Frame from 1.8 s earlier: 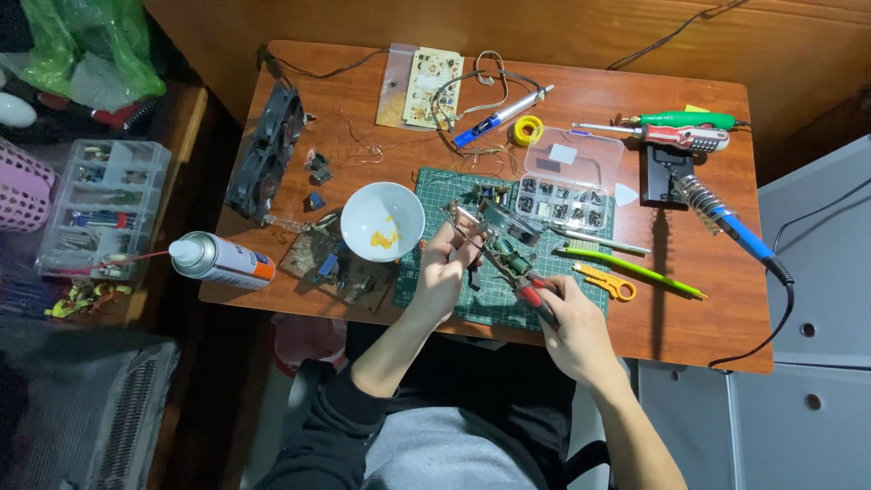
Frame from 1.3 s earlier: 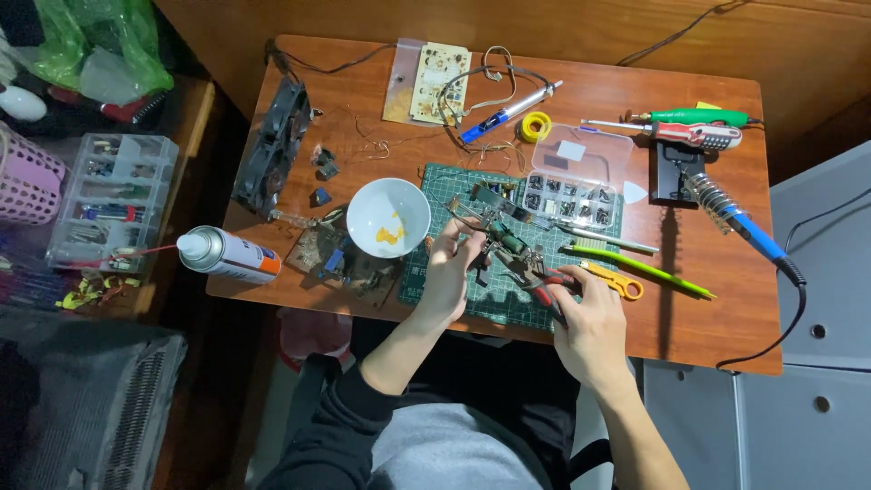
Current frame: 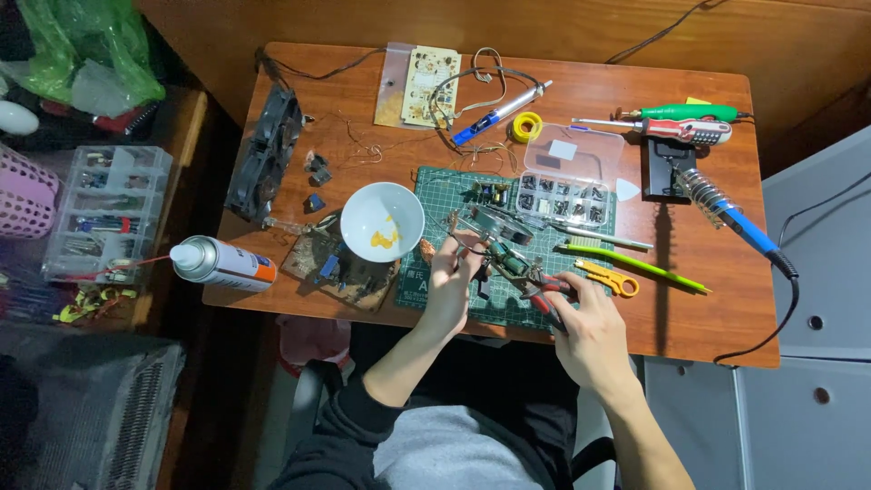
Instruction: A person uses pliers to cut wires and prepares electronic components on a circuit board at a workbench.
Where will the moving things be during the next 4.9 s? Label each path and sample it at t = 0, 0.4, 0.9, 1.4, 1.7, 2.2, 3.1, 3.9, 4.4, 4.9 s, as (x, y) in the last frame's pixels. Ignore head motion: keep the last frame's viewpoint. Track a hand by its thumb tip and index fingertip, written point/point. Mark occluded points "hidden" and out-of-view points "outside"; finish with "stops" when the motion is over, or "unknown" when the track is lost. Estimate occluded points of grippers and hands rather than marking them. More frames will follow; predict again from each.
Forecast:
small circuit board with green capacitor: (510, 260) (511, 271) (518, 271) (517, 270) (525, 253) (514, 253) (495, 235) (500, 221) (495, 216) (503, 230)
right hand: (559, 315)/(545, 299) (543, 317)/(545, 317) (538, 315)/(554, 333) (538, 314)/(557, 337) (538, 313)/(549, 336) (536, 315)/(532, 325) (599, 305)/(567, 289) (589, 304)/(578, 303) (578, 292)/(580, 312) (590, 294)/(579, 312)

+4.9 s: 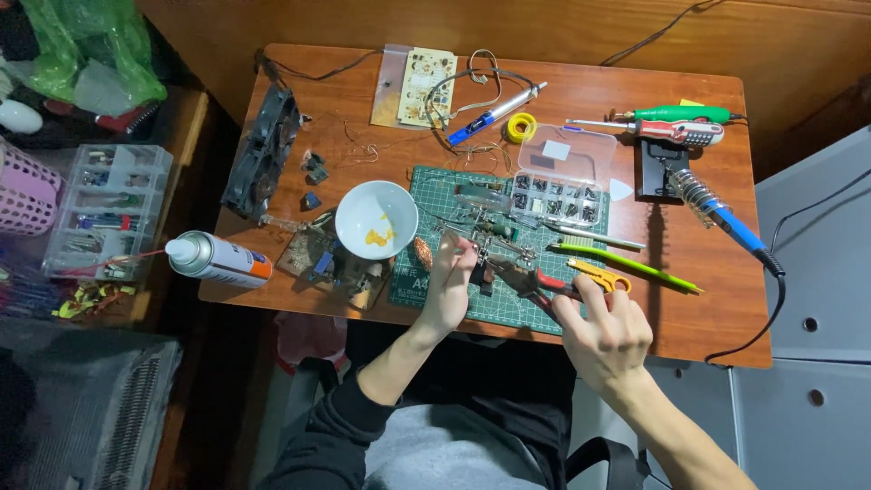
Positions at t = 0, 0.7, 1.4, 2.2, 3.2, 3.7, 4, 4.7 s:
red-and-black pliers: (536, 287) (536, 290) (535, 296) (539, 302) (593, 286) (652, 278) (675, 293) (666, 306)
helping-hands stand with magnifier: (479, 234) (483, 243) (485, 253) (481, 260) (483, 259) (521, 284) (536, 291) (527, 287)
small circuit board with green capacitor: (497, 229) (507, 253) (513, 269) (514, 282) (519, 279) (556, 303) (571, 315) (567, 309)
left hand: (461, 246)/(467, 250) (461, 259)/(470, 259) (462, 268)/(470, 272) (464, 271)/(475, 269) (467, 274)/(478, 260) (504, 294)/(509, 303) (514, 302)/(518, 303) (507, 296)/(510, 294)
right hand: (580, 291)/(569, 309) (570, 321)/(572, 316) (565, 326)/(566, 320) (556, 330)/(567, 323) (579, 317)/(598, 304) (621, 305)/(647, 294) (639, 321)/(670, 302) (627, 332)/(660, 315)

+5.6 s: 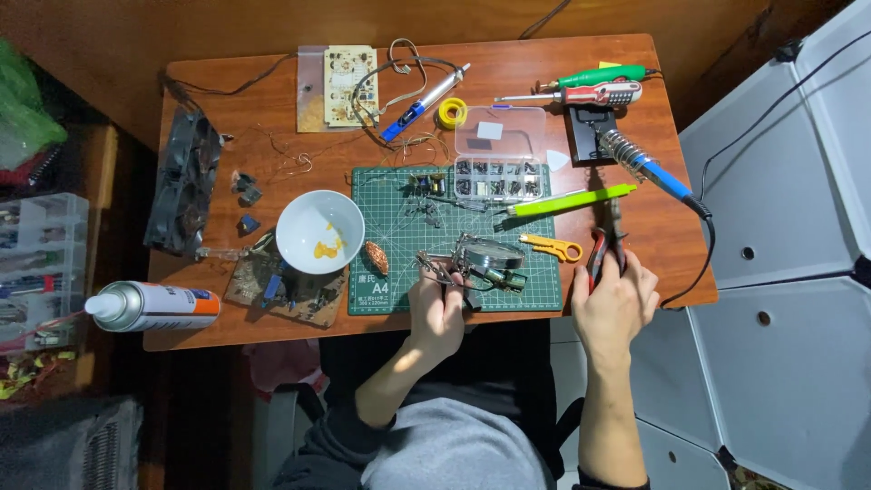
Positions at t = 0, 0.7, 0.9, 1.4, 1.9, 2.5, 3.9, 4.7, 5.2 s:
helping-hands stand with magnifier: (468, 267) (448, 270) (443, 267) (428, 265) (444, 261) (450, 253) (449, 259) (440, 262) (426, 254)
small circuit board with green capacitor: (510, 279) (481, 276) (477, 273) (482, 257) (493, 248) (484, 235) (476, 232) stops
left hand: (450, 279)/(453, 277) (430, 264)/(426, 265) (430, 261)/(426, 256) (425, 251)/(418, 225) (442, 257)/(432, 244) (440, 256)/(433, 258) (447, 279)/(436, 277) (437, 274)/(437, 254) (432, 275)/(436, 256)
right hand: (580, 270)/(606, 250) (510, 284)/(505, 258) (520, 272)/(512, 253) (459, 314)/(451, 316) (453, 312)/(448, 303) (445, 308)/(442, 302) (498, 288)/(497, 280) (505, 265)/(506, 258) (497, 260)/(494, 255)

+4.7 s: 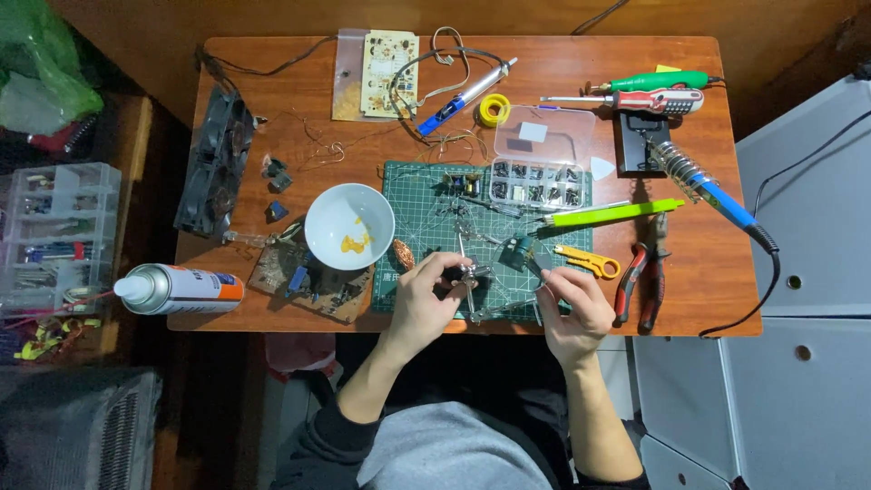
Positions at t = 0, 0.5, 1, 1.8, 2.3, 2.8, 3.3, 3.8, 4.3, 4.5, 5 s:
helping-hands stand with magnifier: (483, 280) (468, 269) (464, 263) (477, 260) (479, 262) (479, 262) (479, 262) (508, 271) (501, 265) (502, 268) (501, 258)
left hand: (467, 282)/(470, 262) (462, 282)/(468, 264) (456, 273)/(457, 259) (463, 263)/(461, 257) (457, 281)/(448, 270) (479, 334)/(455, 322) (533, 285)/(518, 214) (537, 282)/(533, 223) (524, 289)/(521, 227) (530, 295)/(530, 232) (510, 292)/(514, 229)
right hand: (541, 280)/(544, 273) (532, 273)/(531, 269) (533, 283)/(524, 284) (545, 276)/(537, 275) (540, 271)/(532, 261) (537, 274)/(534, 263) (532, 276)/(530, 262) (535, 275)/(530, 268) (530, 275)/(522, 267) (525, 281)/(524, 273) (525, 279)/(521, 274)

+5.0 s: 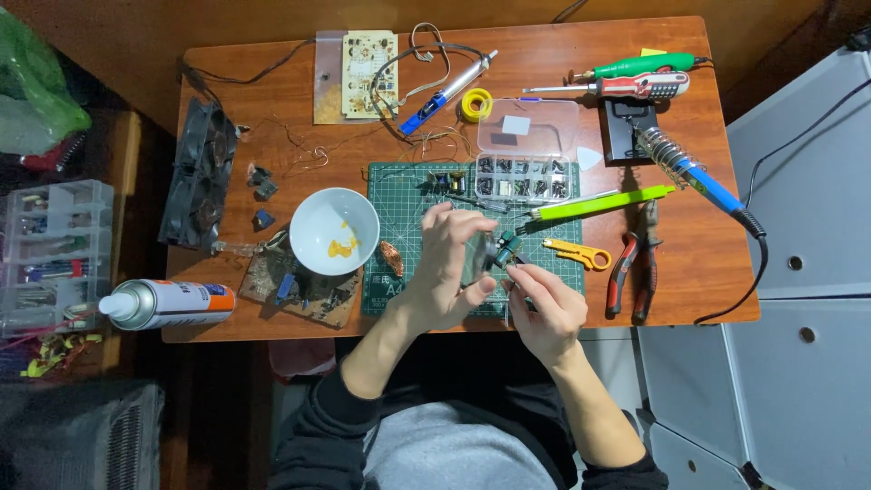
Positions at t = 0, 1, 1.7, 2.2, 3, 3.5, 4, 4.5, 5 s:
helping-hands stand with magnifier: (479, 259) (453, 249) stops
left hand: (494, 291)/(497, 226) (470, 272)/(427, 216) (453, 242)/(462, 231) (470, 328)/(459, 337) (499, 293)/(497, 280) (499, 289)/(502, 282) (501, 287)/(502, 286) (502, 286)/(508, 280) (505, 278)/(507, 282)
right hand: (512, 276)/(507, 271) (532, 273)/(525, 263) (529, 276)/(516, 276) (521, 282)/(519, 275) (511, 275)/(498, 279) stops

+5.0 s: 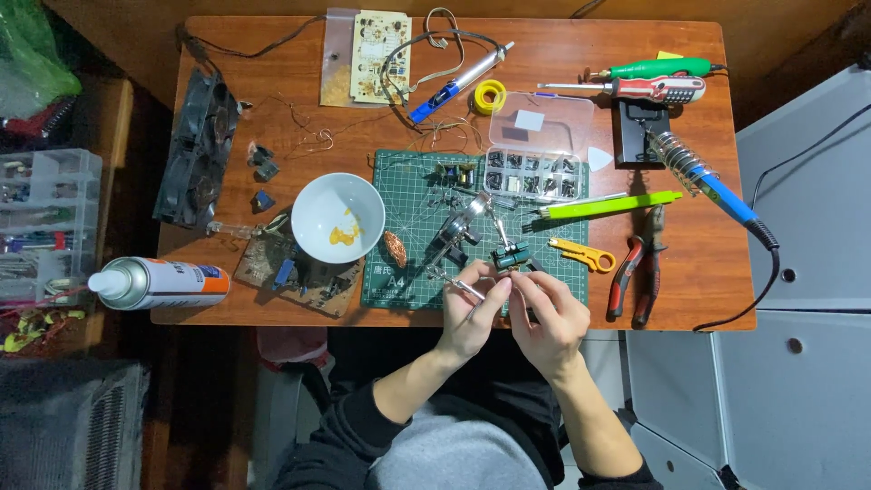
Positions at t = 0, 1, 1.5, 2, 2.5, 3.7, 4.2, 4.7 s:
left hand: (511, 277)/(512, 281) (507, 279)/(501, 291) (504, 282)/(503, 294) (501, 284)/(499, 297) (497, 283)/(493, 299) (507, 278)/(502, 285) (509, 275)/(499, 296) (509, 275)/(499, 295)
right hand: (516, 280)/(508, 273) (524, 268)/(529, 255) (520, 274)/(526, 262) (517, 278)/(525, 266) (515, 278)/(523, 268) (516, 272)/(526, 260) stops

